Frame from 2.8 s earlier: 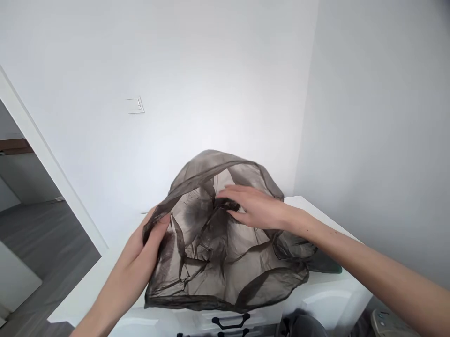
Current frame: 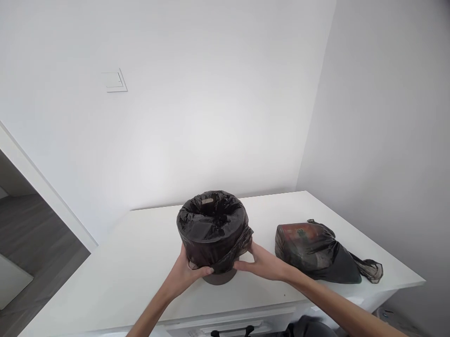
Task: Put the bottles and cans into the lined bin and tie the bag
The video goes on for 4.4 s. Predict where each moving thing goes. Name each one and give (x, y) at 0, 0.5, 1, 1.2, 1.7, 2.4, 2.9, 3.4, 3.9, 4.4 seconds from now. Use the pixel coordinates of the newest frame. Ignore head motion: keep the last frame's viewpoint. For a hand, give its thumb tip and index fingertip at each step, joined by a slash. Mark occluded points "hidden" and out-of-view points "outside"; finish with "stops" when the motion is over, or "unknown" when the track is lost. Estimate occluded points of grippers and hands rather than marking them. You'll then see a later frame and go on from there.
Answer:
small brown bin: (215, 243) (213, 242) (213, 242) (212, 241) (260, 203) (281, 198) stops
dark plastic bin liner: (214, 229) (213, 232) (212, 234) (211, 233) (260, 196) (283, 191) stops
left hand: (212, 264)/(196, 229) (189, 280)/(182, 248) (185, 272)/(186, 250) (185, 272)/(186, 253) (184, 272)/(186, 255) (185, 270)/(187, 253) (198, 272)/(190, 254) stops
right hand: (234, 265)/(231, 239) (250, 260)/(239, 254) (236, 250)/(224, 235) (214, 246)/(221, 243) (261, 196)/(264, 196) (250, 260)/(245, 260) (249, 263)/(245, 266) (252, 264)/(249, 270) stops

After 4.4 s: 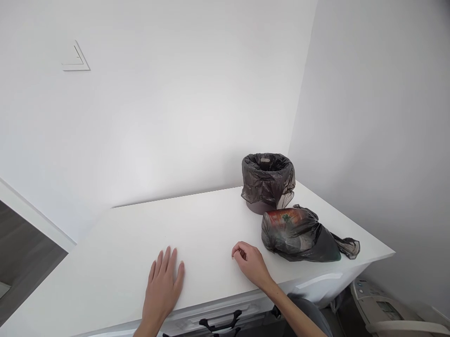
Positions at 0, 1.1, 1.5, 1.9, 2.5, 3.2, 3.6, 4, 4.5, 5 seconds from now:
translucent dark plastic bag: (299, 235) (299, 235) (299, 235) (298, 234) (242, 241) (207, 237) (210, 236) (212, 233) (214, 232) (214, 229)
right hand: (238, 253)/(235, 259) (238, 252)/(235, 259) (253, 273)/(246, 280) (327, 220)/(319, 221) (264, 229)/(267, 230) (238, 251)/(231, 242) (233, 255)/(236, 252) (237, 246)/(238, 251) (234, 253)/(230, 242) (232, 253)/(229, 250)

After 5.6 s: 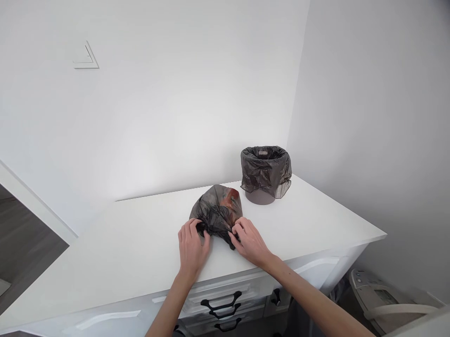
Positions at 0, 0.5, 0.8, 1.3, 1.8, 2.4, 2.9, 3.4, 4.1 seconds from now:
translucent dark plastic bag: (217, 212) (211, 215) (211, 218) (212, 226) (213, 222) (213, 232) (211, 236) (211, 236) (214, 232)
orange soda can: hidden hidden hidden hidden (224, 229) (227, 225) (135, 229) (131, 230) (126, 232)
left hand: (204, 231)/(203, 222) (186, 235)/(191, 230) (205, 248)/(201, 250) (197, 266)/(194, 246) (210, 238)/(216, 232) (227, 236)/(234, 216) (136, 222)/(126, 220) unknown
right hand: (233, 234)/(233, 237) (242, 224)/(244, 219) (242, 228)/(237, 225) (250, 216)/(250, 229) (250, 215)/(250, 227) (251, 212)/(249, 227) (248, 214)/(246, 231) stops

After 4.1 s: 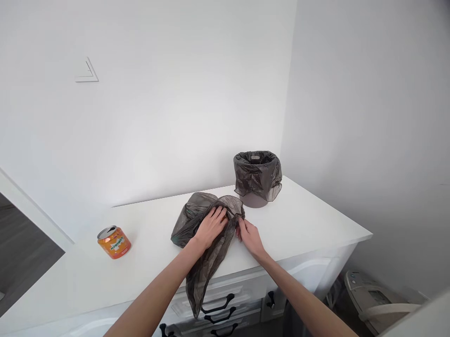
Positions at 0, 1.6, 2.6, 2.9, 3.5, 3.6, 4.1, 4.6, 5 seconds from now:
translucent dark plastic bag: (207, 236) (207, 240) (209, 237) (207, 241) (203, 247) (202, 246) (204, 245) (206, 239) (199, 237)
clear bottle with teal cap: (199, 235) (199, 235) (205, 234) (202, 228) (126, 227) (126, 229) (130, 231) (131, 226) (131, 226)

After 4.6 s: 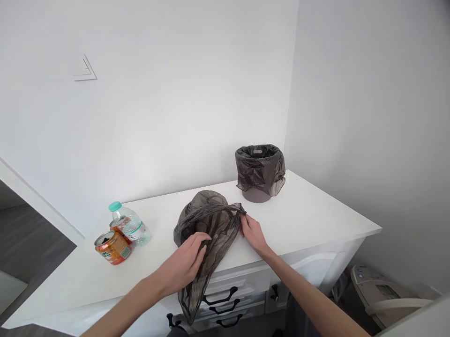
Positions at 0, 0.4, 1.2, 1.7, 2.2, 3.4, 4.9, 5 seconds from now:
translucent dark plastic bag: (208, 234) (201, 232) (200, 232) (200, 226) (193, 230) (196, 248) (192, 278) (198, 270)
clear bottle with teal cap: hidden hidden hidden (193, 224) (203, 213) (127, 239) (124, 241) (124, 241)
left hand: (198, 249)/(207, 240) (188, 228)/(180, 228) (182, 233)/(178, 236) (192, 219)/(183, 230) (190, 202)/(182, 203) (120, 215)/(112, 220) (199, 265)/(199, 244) (195, 251)/(193, 236)
right hand: (242, 214)/(242, 228) (242, 218)/(240, 229) (241, 219)/(240, 229) (242, 219)/(240, 229) (240, 217)/(240, 229) (244, 213)/(244, 225) (217, 258)/(217, 238) (224, 250)/(228, 233)

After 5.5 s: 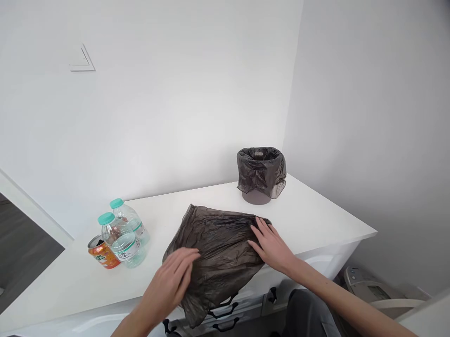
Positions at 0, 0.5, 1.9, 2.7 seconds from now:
left hand: (191, 272)/(201, 251) (177, 253)/(186, 251) (220, 291)/(231, 289) (198, 251)/(198, 246)
right hand: (250, 242)/(248, 227) (271, 249)/(262, 246) (202, 231)/(206, 223) (227, 248)/(227, 242)

